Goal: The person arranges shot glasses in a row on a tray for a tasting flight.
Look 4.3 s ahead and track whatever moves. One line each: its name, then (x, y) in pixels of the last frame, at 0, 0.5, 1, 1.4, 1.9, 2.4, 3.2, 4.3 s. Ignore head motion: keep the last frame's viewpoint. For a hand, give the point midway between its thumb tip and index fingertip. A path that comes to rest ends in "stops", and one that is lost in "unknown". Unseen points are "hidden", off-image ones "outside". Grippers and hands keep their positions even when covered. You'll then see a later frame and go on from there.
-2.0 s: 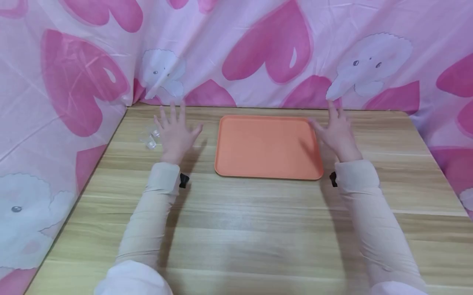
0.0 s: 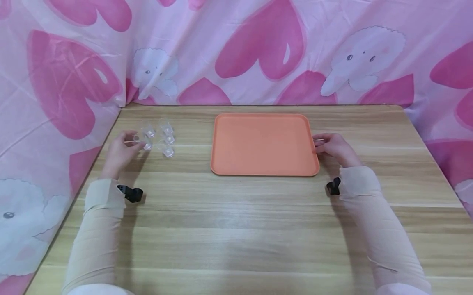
clear shot glass: (145, 143) (138, 136) (164, 119) (207, 115) (247, 121) (268, 134) (286, 139) (289, 141)
left hand: (139, 136) (131, 130) (161, 111) (205, 110) (249, 116) (272, 130) (292, 137) (271, 131)

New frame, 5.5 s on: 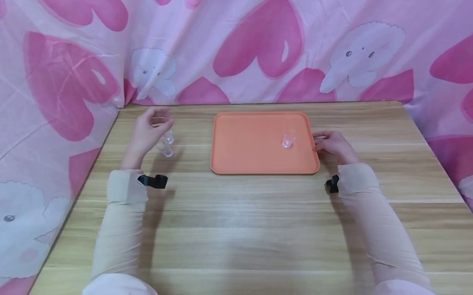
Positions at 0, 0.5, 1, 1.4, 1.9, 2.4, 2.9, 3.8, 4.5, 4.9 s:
clear shot glass: (166, 150) (166, 150) (167, 149) (167, 149) (169, 150) (182, 145) (211, 137) (261, 139) (275, 139) (276, 139)
left hand: (170, 114) (157, 131) (163, 144) (163, 145) (165, 145) (178, 139) (211, 130) (265, 132) (279, 135) (281, 135)

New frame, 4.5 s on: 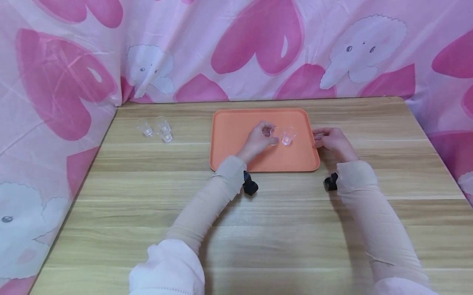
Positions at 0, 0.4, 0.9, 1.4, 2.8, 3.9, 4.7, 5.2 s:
clear shot glass: (166, 135) (166, 135) (166, 135) (166, 135) (166, 135) (166, 136) (175, 133) (199, 128)
left hand: (278, 133) (280, 132) (264, 125) (226, 110) (154, 125) (160, 129) (171, 126) (196, 121)

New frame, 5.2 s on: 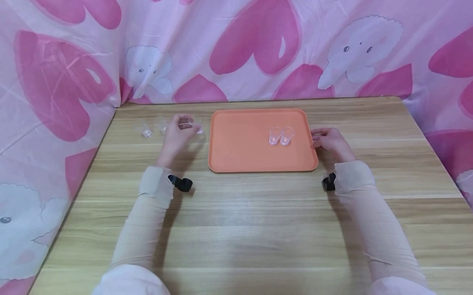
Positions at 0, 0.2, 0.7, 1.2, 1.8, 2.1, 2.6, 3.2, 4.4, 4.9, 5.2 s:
clear shot glass: (197, 128) (210, 128) (234, 127) (255, 134) (261, 138) stops
left hand: (195, 121) (208, 120) (235, 119) (258, 128) (263, 134) (264, 133) (263, 133) (225, 116) (155, 119) (156, 119) (159, 120)

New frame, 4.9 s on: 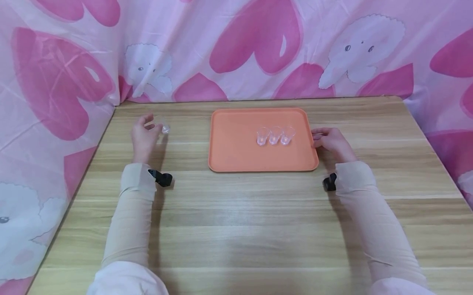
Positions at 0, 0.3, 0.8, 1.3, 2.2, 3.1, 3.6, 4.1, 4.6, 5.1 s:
clear shot glass: (164, 127) (165, 128) (169, 128) (177, 127) (216, 125) (243, 135) (249, 137) stops
left hand: (155, 118) (159, 119) (164, 120) (173, 118) (215, 118) (244, 129) (252, 132) (253, 133) (252, 131) (211, 116)

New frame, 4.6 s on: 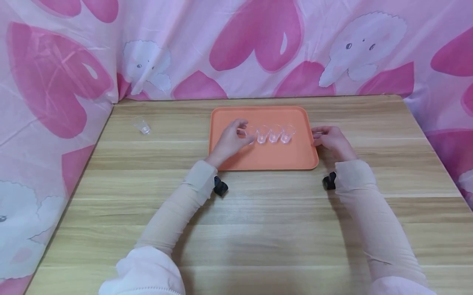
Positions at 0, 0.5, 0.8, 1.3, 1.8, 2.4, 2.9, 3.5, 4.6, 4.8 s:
clear shot glass: (143, 126) (143, 126) (143, 126) (143, 126) (143, 126) (145, 128) (145, 128) (146, 129) (187, 118) (198, 120)
left hand: (252, 129) (211, 114) (175, 109) (138, 110) (128, 117) (132, 121) (137, 120) (137, 119) (183, 110) (195, 111)

